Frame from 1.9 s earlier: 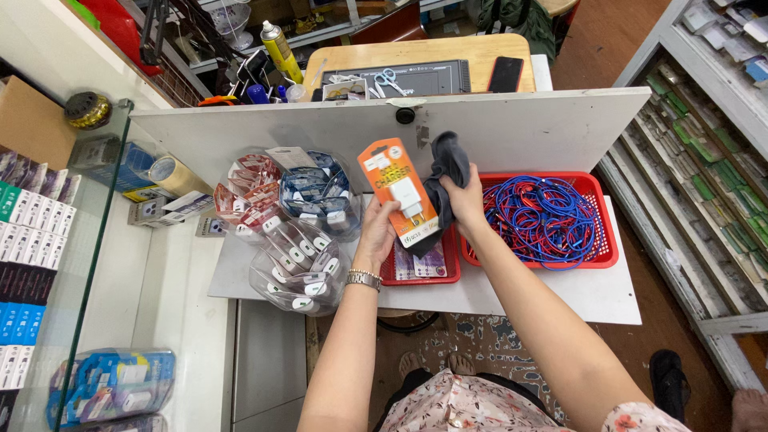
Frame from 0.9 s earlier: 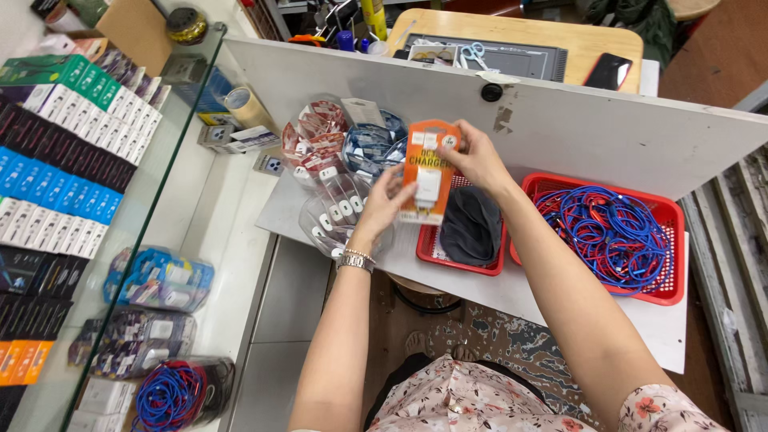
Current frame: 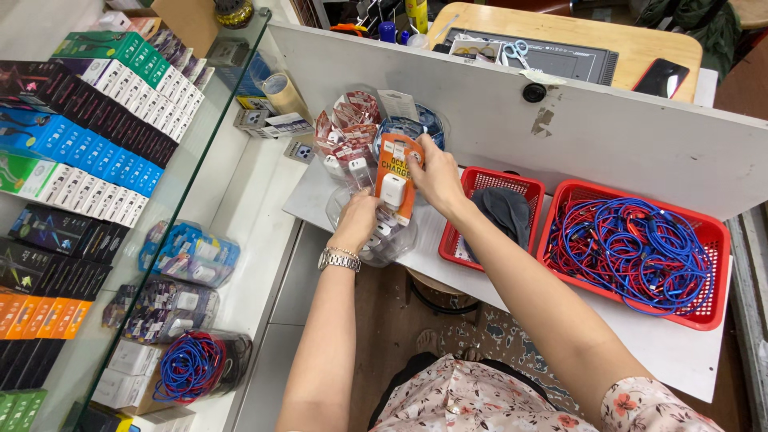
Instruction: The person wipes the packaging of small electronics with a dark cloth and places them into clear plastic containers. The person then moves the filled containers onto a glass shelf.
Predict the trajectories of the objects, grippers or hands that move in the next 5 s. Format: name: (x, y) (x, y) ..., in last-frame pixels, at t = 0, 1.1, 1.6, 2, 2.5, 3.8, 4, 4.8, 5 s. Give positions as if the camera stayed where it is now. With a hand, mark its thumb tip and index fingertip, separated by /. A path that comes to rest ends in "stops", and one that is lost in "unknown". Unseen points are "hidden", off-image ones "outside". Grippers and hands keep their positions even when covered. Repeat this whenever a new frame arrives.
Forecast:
orange charger package: (395, 180) (378, 210) hidden hidden hidden hidden hidden hidden hidden
dark gray cloth: (502, 218) (502, 218) (502, 218) (493, 233) (527, 199) (514, 170) (524, 182) (530, 174) (499, 205)
purple charger package: (503, 245) (503, 245) (503, 245) (503, 245) (503, 245) (496, 215) (486, 205) (500, 182) (475, 158)
left hand: (371, 217)/(383, 205) (331, 218)/(324, 215) (344, 202)/(317, 195) (431, 179)/(431, 168) (477, 216)/(471, 207) (483, 218)/(483, 207) (471, 216)/(474, 194) (497, 186)/(468, 163) (480, 164)/(449, 158)
right hand: (409, 155)/(418, 150) (391, 211)/(392, 200) (378, 204)/(391, 214) (470, 212)/(483, 184) (559, 192)/(565, 183) (507, 181)/(514, 177) (516, 175)/(520, 170) (524, 160)/(493, 161) (488, 192)/(480, 184)

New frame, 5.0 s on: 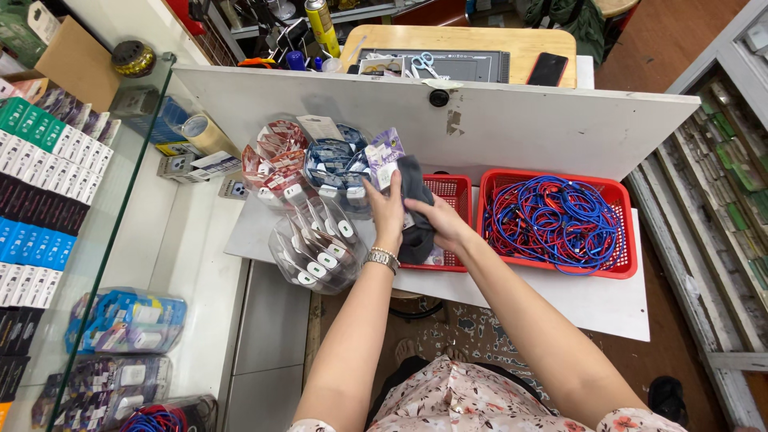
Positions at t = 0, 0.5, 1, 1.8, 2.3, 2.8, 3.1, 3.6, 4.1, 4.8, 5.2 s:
dark gray cloth: (414, 210) (422, 190) (417, 223) (417, 223) (417, 223) (417, 223) (417, 223) (417, 223) (437, 219) (454, 189) (468, 179)
purple charger package: (388, 170) (374, 186) (391, 198) (307, 215) (327, 236) (328, 235) (334, 237) (339, 235) (345, 241) stops
purple charger package: (434, 254) (434, 254) (434, 254) (434, 254) (434, 254) (434, 254) (434, 254) (434, 254) (434, 254) (452, 251) (438, 219)
left hand: (398, 174)/(372, 174) (397, 181)/(389, 176) (403, 212)/(381, 181) (341, 261)/(308, 230) (340, 258)/(308, 231) (344, 271)/(311, 230) (346, 270)/(311, 230) (338, 241)/(302, 214) (410, 216)/(406, 205) (448, 226)/(422, 225) (433, 218)/(434, 212)
right hand: (409, 199)/(402, 193) (417, 213)/(427, 186) (395, 173)/(401, 149) (312, 204)/(313, 189) (335, 227)/(333, 214) (335, 229)/(332, 221) (334, 232)/(339, 224) (332, 212)/(338, 209) (442, 246)/(431, 204) (474, 208)/(470, 191) (485, 184)/(487, 174)

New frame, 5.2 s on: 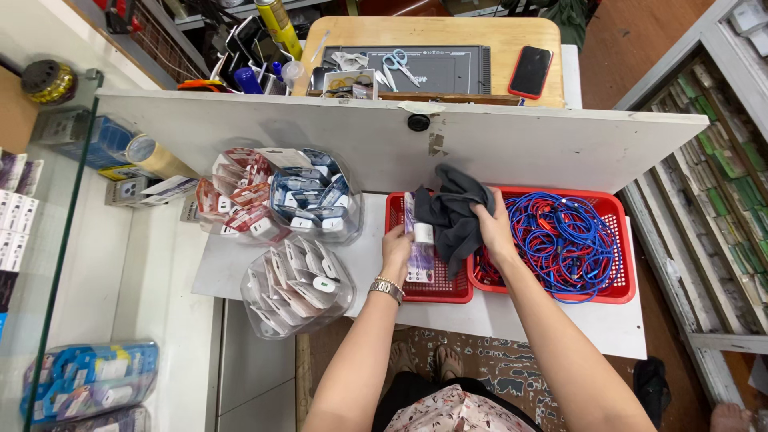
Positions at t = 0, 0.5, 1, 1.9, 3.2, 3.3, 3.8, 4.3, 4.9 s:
dark gray cloth: (452, 212) (415, 218) (416, 260) (419, 270) (379, 296) stops
purple charger package: (419, 239) (396, 254) (407, 236) (364, 246) (285, 261) (286, 258) (291, 265) (288, 276) (281, 271)
left hand: (413, 235)/(414, 227) (393, 240)/(398, 228) (398, 233)/(399, 215) (381, 224)/(319, 212) (302, 269)/(294, 257) (303, 270)/(295, 257) (301, 267)/(302, 255) (303, 272)/(299, 262) (297, 274)/(297, 263)
right hand: (468, 205)/(471, 192) (413, 204)/(414, 194) (427, 212)/(429, 196) (417, 231)/(405, 224) (293, 229)/(312, 235) (295, 227)/(313, 237) (307, 224)/(296, 217) (297, 238)/(293, 247) (289, 257)/(278, 257)

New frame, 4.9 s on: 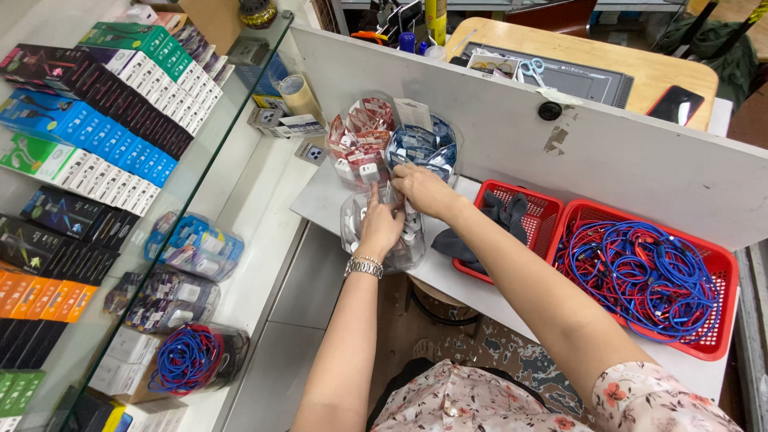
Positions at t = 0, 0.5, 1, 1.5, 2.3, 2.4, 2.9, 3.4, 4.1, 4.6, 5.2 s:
dark gray cloth: (490, 228) (490, 228) (490, 228) (490, 228) (490, 228) (490, 228) (510, 240) (431, 292) (230, 346) (240, 233) (231, 261)
clear container of white chargers: (382, 229) (382, 229) (386, 225) (372, 214) (369, 206) stops
left hand: (401, 210)/(402, 203) (404, 215)/(398, 192) (356, 199)/(341, 186) (329, 207)/(334, 206) (401, 242)/(409, 241) (424, 238)/(432, 238) (464, 240)/(463, 233) (400, 226)/(424, 220) (259, 300)/(284, 296) (263, 277)/(260, 277) (240, 279)/(225, 279)
right hand: (406, 189)/(397, 186) (408, 192)/(403, 174) (427, 182)/(430, 193) (408, 202)/(402, 208) (427, 216)/(431, 199) (433, 222)/(436, 204) (492, 259)/(500, 237) (444, 227)/(433, 229) (285, 322)/(265, 287) (280, 234)/(278, 211) (252, 289)/(240, 274)

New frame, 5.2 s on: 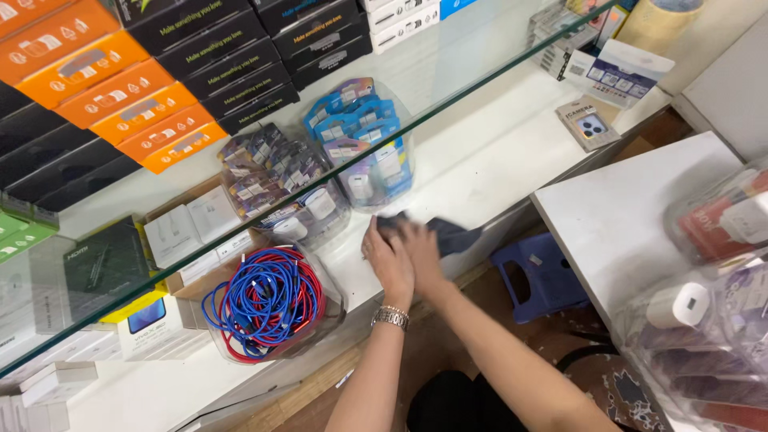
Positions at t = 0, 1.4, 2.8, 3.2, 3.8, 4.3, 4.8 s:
dark gray cloth: (432, 235) (432, 258) outside outside outside stops
clear container of white chargers: (702, 348) (702, 348) (702, 348) (702, 348) (726, 351) (752, 365) (674, 347)
left hand: (393, 236)/(375, 220) (408, 254)/(401, 248) outside outside (735, 400)/(637, 315) (686, 335)/(608, 287) (591, 346)/(566, 312)
right hand: (391, 253)/(391, 224) (433, 282)/(438, 249) outside outside outside outside (734, 357)/(696, 334)

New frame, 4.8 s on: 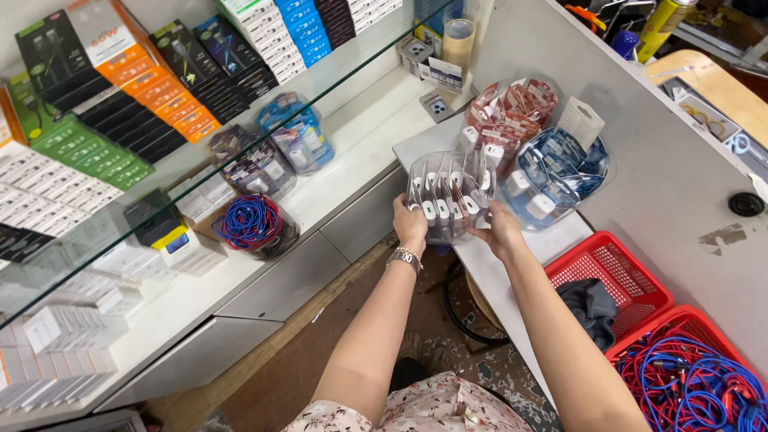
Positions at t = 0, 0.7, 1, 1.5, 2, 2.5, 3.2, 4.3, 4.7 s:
purple charger package: (484, 182) (378, 148) (364, 134) (376, 136) (373, 108) (347, 91) hidden (382, 101) (382, 101)
clear container of white chargers: (451, 198) (354, 169) (347, 159) (361, 146) (361, 120) (341, 105) (353, 112) stops
clear container of blue packages: (554, 176) (554, 176) (554, 176) (554, 176) (554, 176) (554, 176) (554, 176) (574, 192) (568, 196)
left hand: (414, 207)/(405, 196) (321, 188)/(313, 180) (322, 180)/(314, 175) (331, 155)/(331, 152) (347, 132)/(335, 126) (348, 132)/(336, 126) (400, 146)/(409, 143) (542, 198)/(528, 191) (545, 211)/(527, 191)
right hand: (491, 203)/(483, 200) (392, 171)/(390, 171) (384, 154)/(379, 160) (378, 155)/(388, 152) (377, 123)/(383, 126) (355, 119)/(364, 118) (412, 140)/(411, 137) (575, 243)/(565, 244) (607, 222)/(616, 218)

